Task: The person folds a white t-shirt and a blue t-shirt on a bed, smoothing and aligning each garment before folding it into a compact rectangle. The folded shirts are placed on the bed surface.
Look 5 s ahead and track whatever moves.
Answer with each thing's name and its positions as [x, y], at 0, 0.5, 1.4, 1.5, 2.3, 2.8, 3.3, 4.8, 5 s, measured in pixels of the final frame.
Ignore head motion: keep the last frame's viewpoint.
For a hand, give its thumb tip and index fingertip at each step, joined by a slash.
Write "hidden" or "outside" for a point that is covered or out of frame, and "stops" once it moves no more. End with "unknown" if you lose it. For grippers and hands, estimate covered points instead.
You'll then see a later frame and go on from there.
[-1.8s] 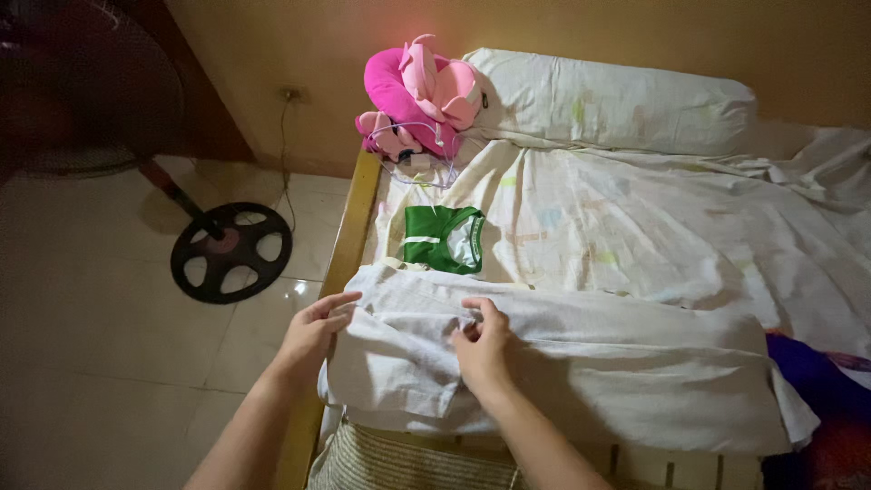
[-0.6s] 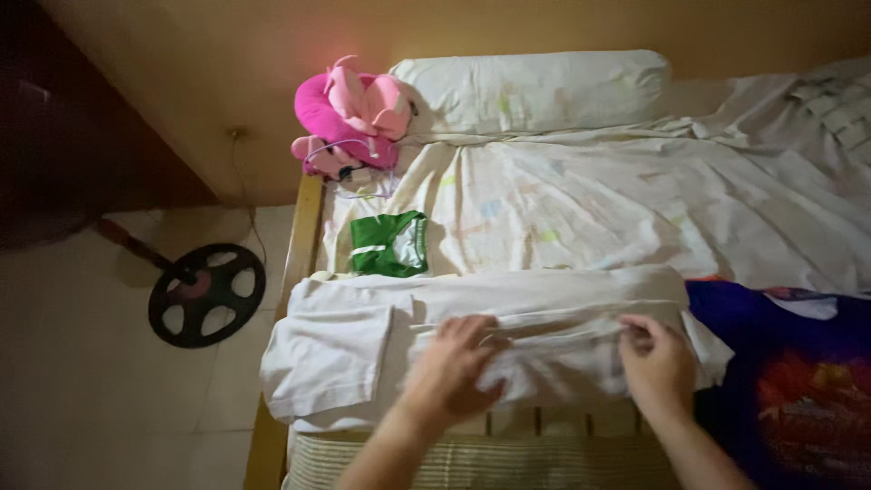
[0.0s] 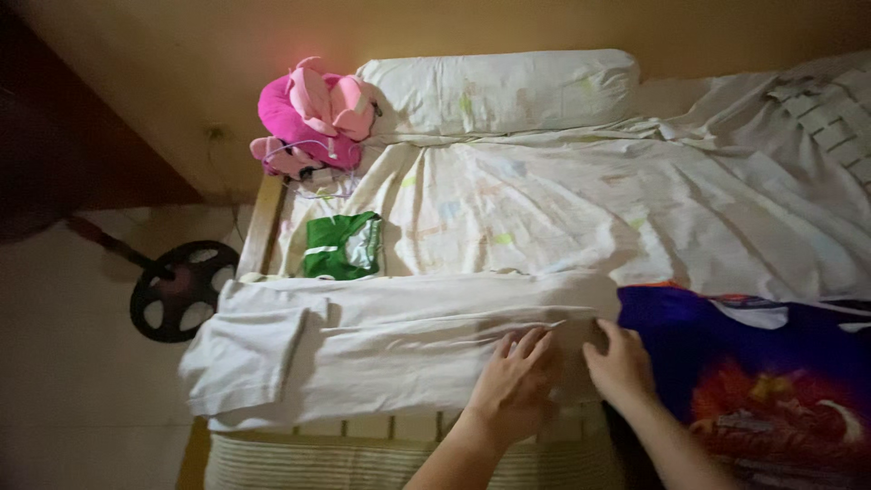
white t-shirt: [415, 344] [421, 339] [456, 336] [456, 337] [481, 337] [517, 354] [462, 346] [355, 338] [369, 338]
left hand: [555, 405]/[563, 357] [604, 389]/[611, 345] [648, 355]/[648, 337] [652, 357]/[652, 337] [731, 352]/[645, 291] [826, 374]/[726, 311] [608, 289]/[620, 290] [244, 303]/[272, 310] [246, 307]/[273, 315]
right hand: [589, 344]/[603, 320] [622, 352]/[636, 320] [710, 315]/[625, 314] [696, 307]/[626, 309] [702, 299]/[652, 299] [814, 318]/[764, 331] [649, 298]/[640, 307] [356, 320]/[368, 287] [466, 302]/[484, 278]

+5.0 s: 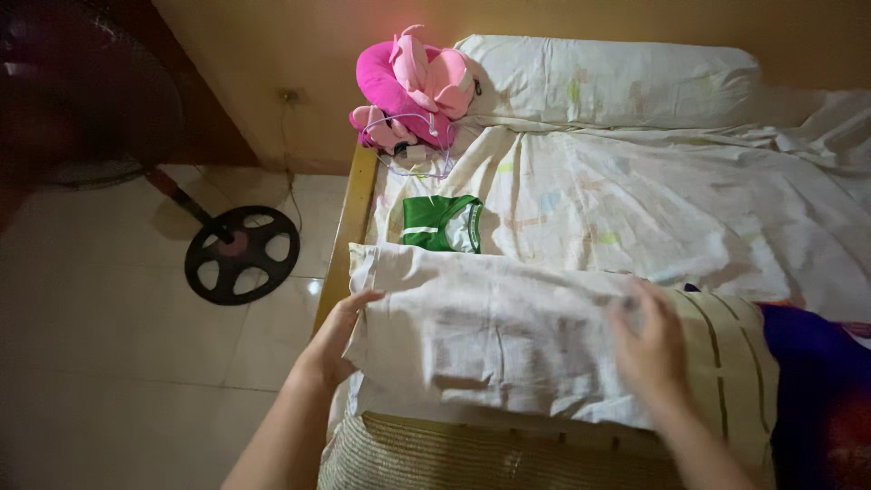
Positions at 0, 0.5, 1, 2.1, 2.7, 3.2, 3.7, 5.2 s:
left hand: [379, 291]/[392, 300] [391, 311]/[400, 252] [384, 322]/[370, 256] [386, 358]/[374, 311] [389, 354]/[373, 294] [401, 284]/[387, 250] [385, 261]/[381, 246] [525, 358]/[517, 314]
right hand: [613, 312]/[630, 288] [625, 290]/[628, 261] [628, 271]/[635, 267] [640, 420]/[605, 355] [650, 405]/[663, 351] [621, 288]/[617, 260] [611, 280]/[621, 280] [611, 343]/[628, 365]

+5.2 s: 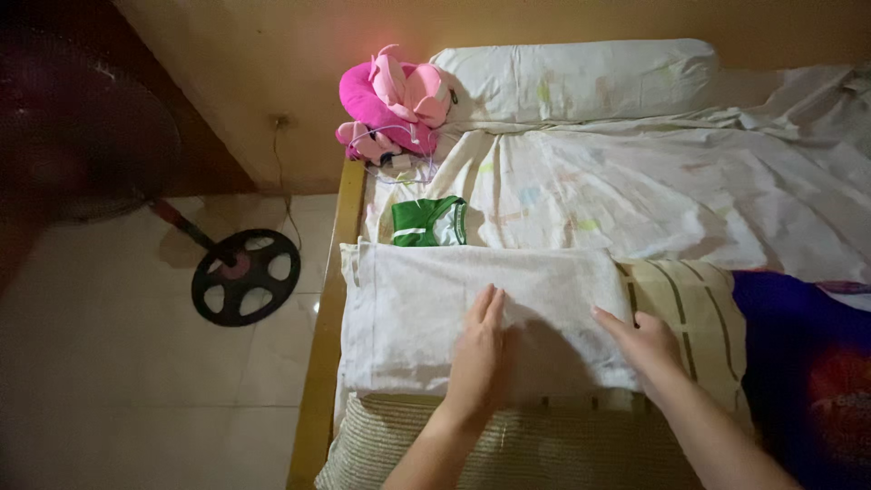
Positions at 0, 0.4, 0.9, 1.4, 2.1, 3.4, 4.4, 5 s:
white t-shirt: [483, 320] [491, 317] [506, 313] [521, 316] [460, 325] [455, 337] [455, 328] [453, 347]
left hand: [509, 330]/[499, 291] [539, 340]/[503, 304] [573, 342]/[524, 313] [571, 340]/[552, 314] [459, 266]/[498, 285] [402, 286]/[401, 284] [402, 311]/[426, 328] [402, 320]/[410, 326]
right hand: [596, 315]/[617, 336] [610, 318]/[620, 316] [635, 311]/[634, 303] [656, 313]/[656, 311] [501, 323]/[505, 292] [479, 324]/[528, 307] [441, 402]/[413, 355] [516, 334]/[569, 341]

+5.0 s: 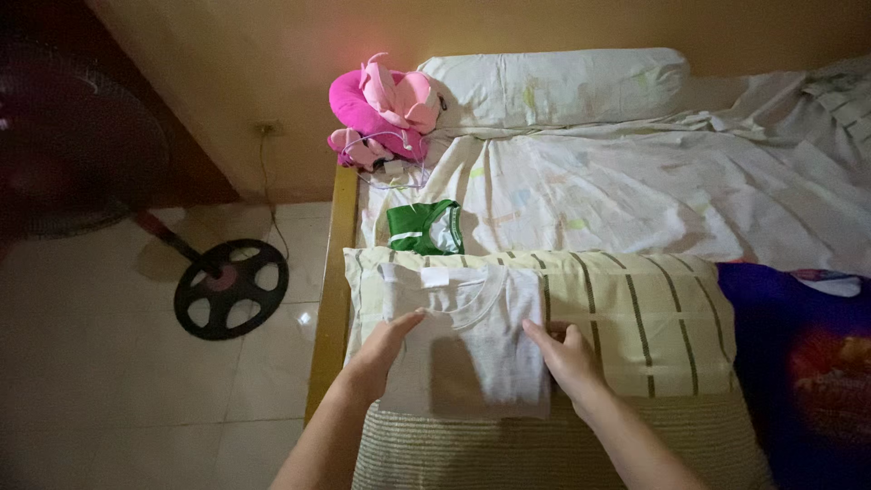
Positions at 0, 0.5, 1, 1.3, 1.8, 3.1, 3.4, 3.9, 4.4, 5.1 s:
white t-shirt: [465, 340] [475, 363] [455, 392] [409, 412] [231, 461] [294, 242] [349, 211] [394, 205] [419, 219] [422, 238]
left hand: [420, 315]/[422, 321] [419, 330]/[414, 321] [370, 358]/[383, 349] [313, 373]/[339, 356] [120, 419]/[175, 387] [249, 170]/[281, 179] [323, 159]/[346, 160] [392, 170]/[417, 167] [420, 187]/[442, 182] [425, 207]/[450, 190]
right hand: [526, 327]/[571, 333] [534, 332]/[531, 341] [518, 338]/[492, 343] [483, 355]/[459, 348] [330, 413]/[308, 415] [385, 249]/[373, 256] [429, 240]/[410, 245] [440, 239]/[437, 248] [457, 264]/[450, 276] [426, 272]/[463, 288]

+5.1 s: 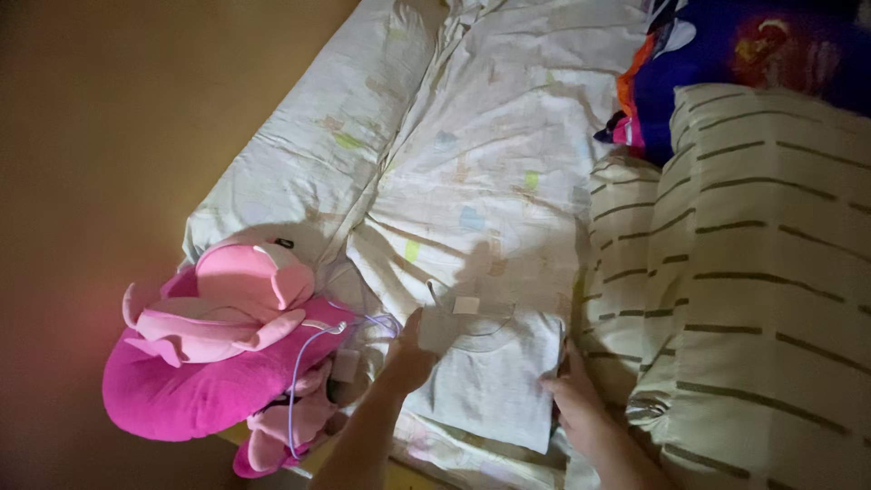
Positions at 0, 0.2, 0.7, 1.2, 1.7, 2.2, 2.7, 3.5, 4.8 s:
left hand: [434, 349]/[421, 306] [418, 356]/[423, 297] [502, 316]/[495, 290] [696, 332]/[657, 297] outside outside outside outside outside
right hand: [541, 384]/[564, 342] [544, 383]/[563, 333] [568, 339]/[583, 298] outside outside outside outside outside outside

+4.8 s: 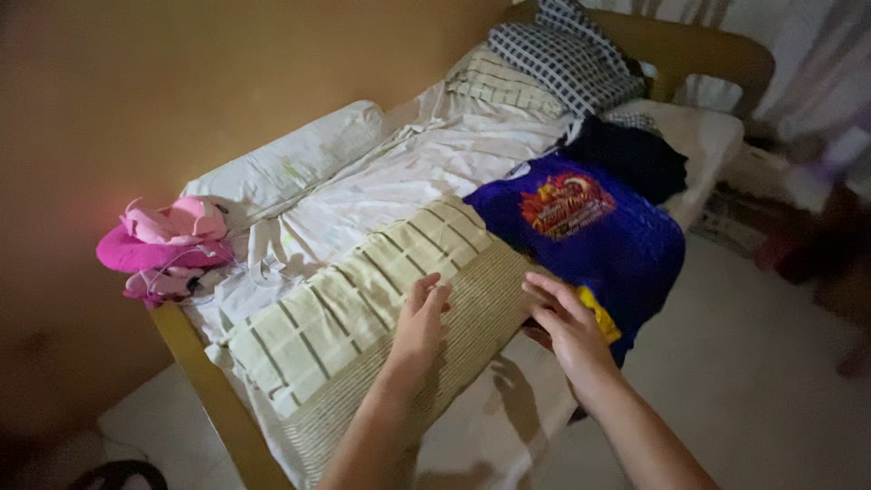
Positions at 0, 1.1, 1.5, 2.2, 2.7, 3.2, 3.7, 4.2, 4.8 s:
blue printed t-shirt: [578, 225] [578, 225] [578, 225] [578, 225] [575, 228] [575, 226] [583, 202] [579, 208] [575, 208]
left hand: [444, 286]/[441, 275] [537, 222]/[526, 221] [549, 196]/[538, 197] [553, 217]/[535, 223] [557, 267]/[537, 270] [557, 264]/[555, 255] [590, 183]/[584, 178] [600, 193]/[604, 191] [585, 220]/[590, 216]
right hand: [536, 303]/[526, 278] [620, 231]/[606, 215] [597, 201]/[587, 188] [577, 239]/[569, 224] [568, 291]/[572, 268] [573, 272]/[571, 271] [581, 199]/[579, 209] [586, 237]/[585, 249] [589, 221]/[586, 233]

